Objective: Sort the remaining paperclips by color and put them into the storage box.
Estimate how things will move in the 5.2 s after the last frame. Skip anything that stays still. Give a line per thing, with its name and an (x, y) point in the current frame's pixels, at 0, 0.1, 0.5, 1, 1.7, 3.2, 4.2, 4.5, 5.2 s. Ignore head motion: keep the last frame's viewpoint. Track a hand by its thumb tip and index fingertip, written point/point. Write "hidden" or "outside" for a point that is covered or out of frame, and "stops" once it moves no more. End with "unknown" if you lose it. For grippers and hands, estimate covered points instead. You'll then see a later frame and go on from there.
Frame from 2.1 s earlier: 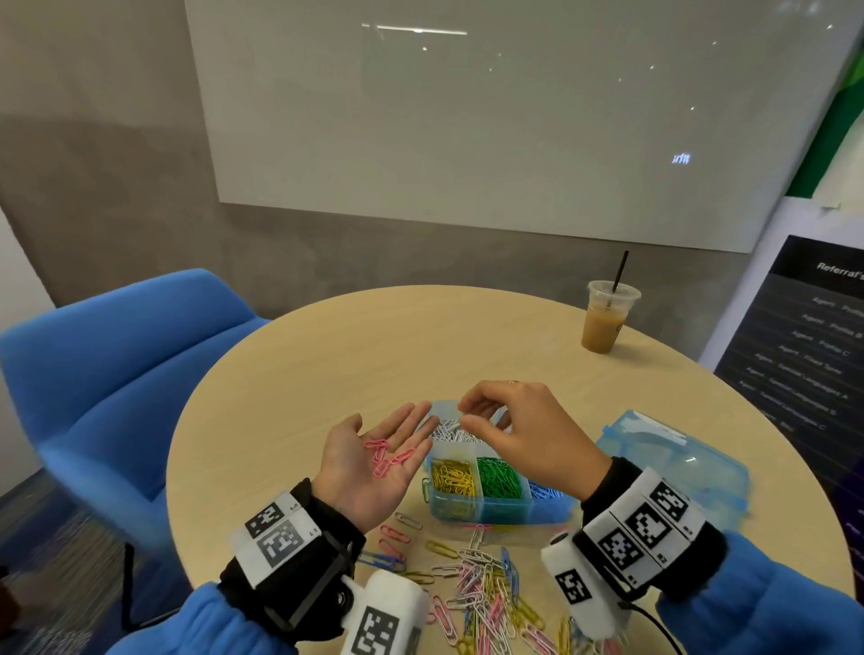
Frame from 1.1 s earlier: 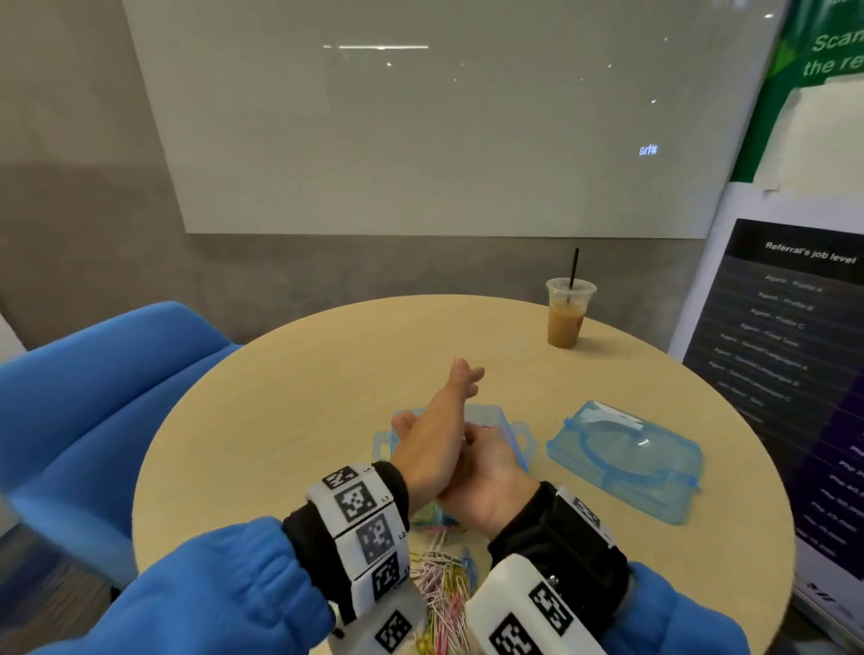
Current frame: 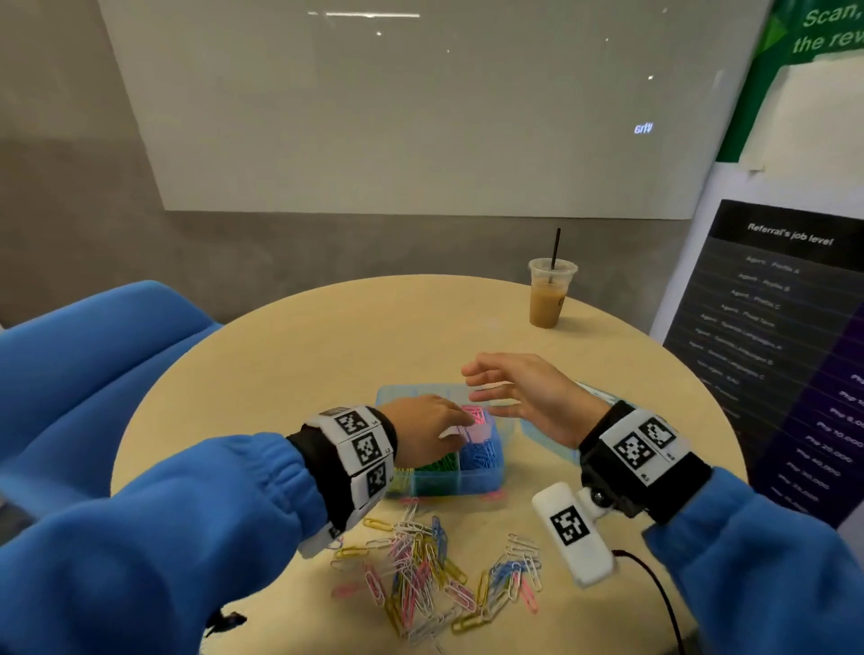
bunch of blue, yellow and white paperclips: (502, 581) (502, 581) (502, 581) (502, 581) (502, 581) (477, 575) (454, 471) (419, 487) (405, 465)
left hand: (464, 437)/(470, 423) (463, 443)/(467, 435) (402, 473)/(416, 464) (465, 650)/(470, 568) (423, 536)/(427, 515) (385, 556)/(409, 531) (418, 452)/(444, 472) (422, 443)/(472, 448) (413, 429)/(438, 423)
right hand: (475, 357)/(459, 377) (471, 387)/(468, 403) (520, 592)/(506, 509) (491, 563)/(493, 546) (459, 460)/(460, 457) (464, 634)/(484, 538) (465, 481)/(472, 478) (418, 472)/(418, 465) (425, 443)/(419, 441)

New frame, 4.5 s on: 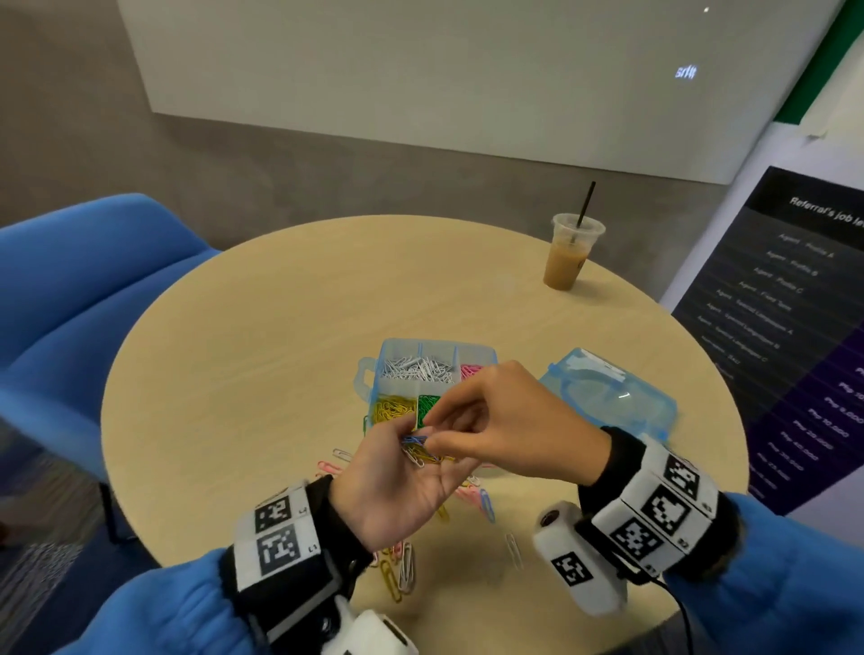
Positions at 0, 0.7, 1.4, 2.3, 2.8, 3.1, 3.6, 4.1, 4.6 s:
bunch of blue, yellow and white paperclips: (421, 450) (408, 426) (384, 405) (350, 380) (348, 384) (352, 379) (360, 377) (377, 381) (385, 387)
left hand: (429, 408)/(481, 418) (421, 392)/(447, 388) (388, 369)/(431, 367) (333, 330)/(399, 336) (329, 343)/(391, 356) (325, 332)/(403, 348) (363, 349)/(394, 350) (390, 359)/(412, 353) (393, 364)/(411, 369)
right hand: (425, 440)/(424, 432) (433, 410)/(427, 407) (425, 378)/(420, 374) (368, 377)/(365, 378) (405, 329)/(404, 329) (359, 386)/(358, 375) (374, 366)/(370, 379) (391, 360)/(394, 386) (386, 366)/(399, 375)

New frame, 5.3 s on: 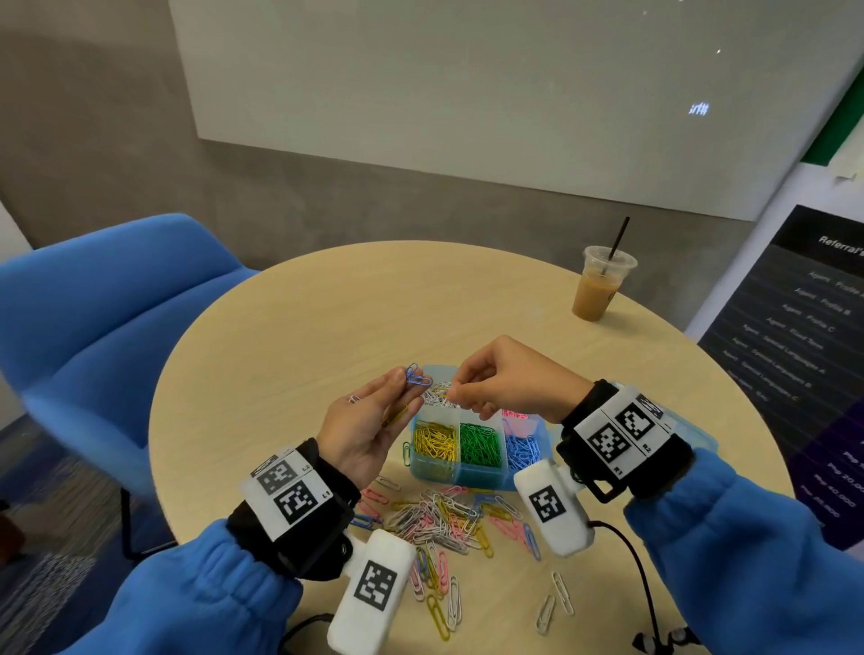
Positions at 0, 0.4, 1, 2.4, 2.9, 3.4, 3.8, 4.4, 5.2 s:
few white paperclips: (553, 604) (553, 604) (553, 604) (553, 604) (553, 604) (547, 570) (548, 568) hidden hidden
left hand: (403, 372)/(414, 368) (401, 366)/(412, 361) (407, 373)/(413, 370) (418, 412)/(421, 405) (446, 596)/(462, 580) (476, 605)/(471, 591) (475, 595)/(475, 581) (468, 486)/(482, 482) (372, 510)/(422, 463)
right hand: (446, 393)/(451, 399) (397, 405)/(415, 405) (430, 417)/(441, 403) (539, 519)/(550, 509) (531, 589)/(559, 550) (539, 602)/(537, 578) (544, 578)/(536, 592) (495, 388)/(500, 389) (479, 549)/(442, 492)

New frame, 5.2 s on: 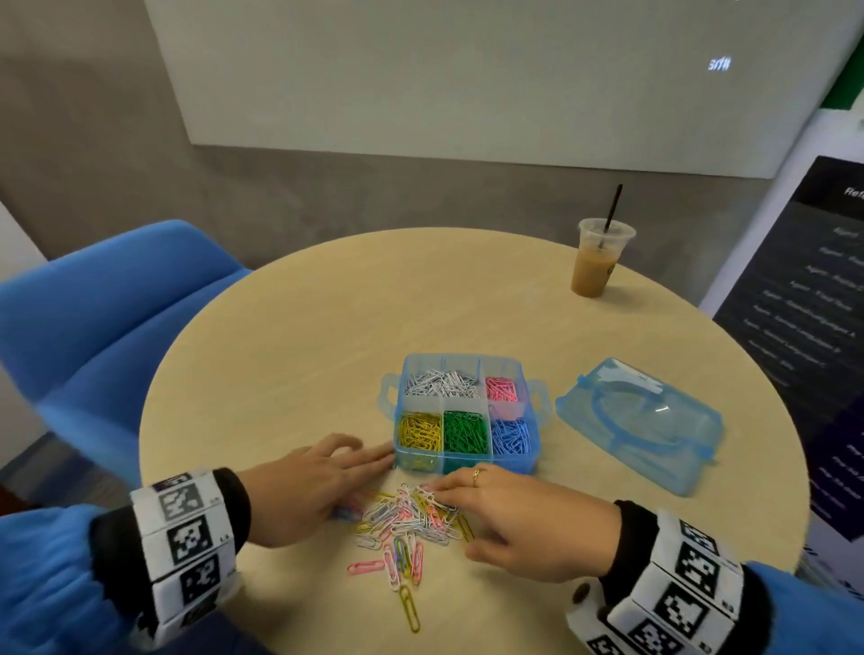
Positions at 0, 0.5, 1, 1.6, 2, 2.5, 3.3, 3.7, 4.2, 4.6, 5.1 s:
pile of mixed-color paperclips: (409, 520) (419, 537) (442, 540) (452, 542) stops
tangle of white paperclips: hidden hidden (440, 508) (449, 501) (434, 468) (441, 430) (443, 383) (448, 388) hidden hidden hidden
left hand: (354, 502)/(404, 453) (355, 541)/(379, 485) (426, 516)/(442, 497) (454, 496)/(444, 481) (438, 477)/(426, 487) (442, 439)/(437, 450) (433, 369)/(425, 363) (458, 379)/(466, 374) (461, 370)/(461, 372) (461, 362)/(462, 364) (481, 345)/(481, 350)
right hand: (458, 538)/(422, 481) (482, 556)/(462, 502) (533, 537)/(517, 523) (486, 514)/(498, 500) (466, 494)/(478, 489) (447, 478)/(441, 443) (457, 392)/(460, 400) (499, 371)/(498, 379) (512, 381)/(512, 389) (442, 396)/(443, 402) (491, 370)/(494, 367)

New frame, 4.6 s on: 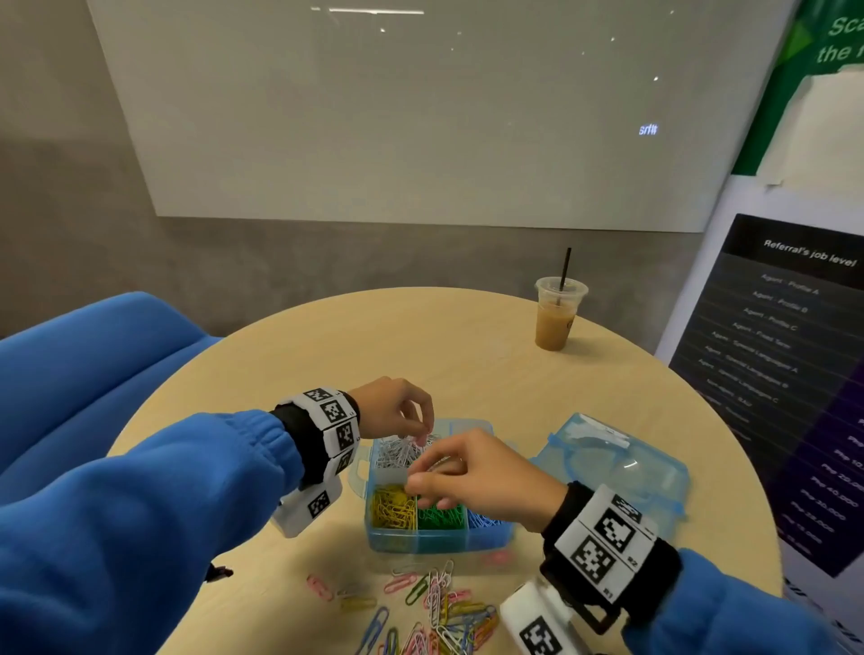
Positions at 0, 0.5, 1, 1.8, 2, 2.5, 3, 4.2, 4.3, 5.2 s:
left hand: (430, 430)/(431, 432) (449, 413)/(449, 418) (394, 440)/(398, 438) (368, 577)/(374, 564) (362, 587)/(371, 579) (385, 611)/(370, 593) (407, 568)/(391, 587) (414, 563)/(407, 552) (414, 565)/(408, 552) (402, 404)/(407, 409)
right hand: (411, 473)/(412, 477) (460, 439)/(463, 434) (515, 512)/(511, 509) (449, 597)/(440, 598) (445, 601)/(447, 595) (457, 594)/(469, 594) (458, 584)/(458, 589) (465, 593)/(468, 597) (471, 580)/(470, 590) (457, 448)/(454, 450)

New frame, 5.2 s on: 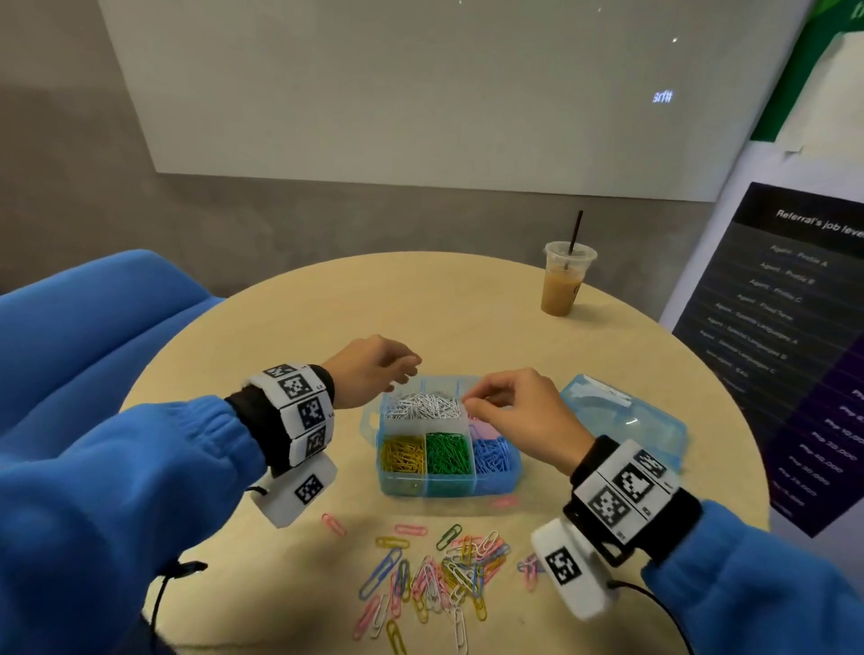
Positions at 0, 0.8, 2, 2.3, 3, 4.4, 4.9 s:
small bunch of white paperclips: hidden hidden (461, 620) (461, 620) (462, 628) (413, 559) (380, 530)
left hand: (413, 358)/(417, 365) (436, 586)/(449, 567) (421, 563)/(430, 556) (419, 560)/(431, 550) (411, 567)/(411, 556) (441, 504)/(448, 532) (395, 489)/(386, 499)
right hand: (466, 400)/(464, 402) (482, 549)/(474, 537) (511, 515)/(505, 514) (529, 523)/(524, 513) (462, 635)/(453, 627) (410, 533)/(409, 519) (471, 550)/(460, 543)

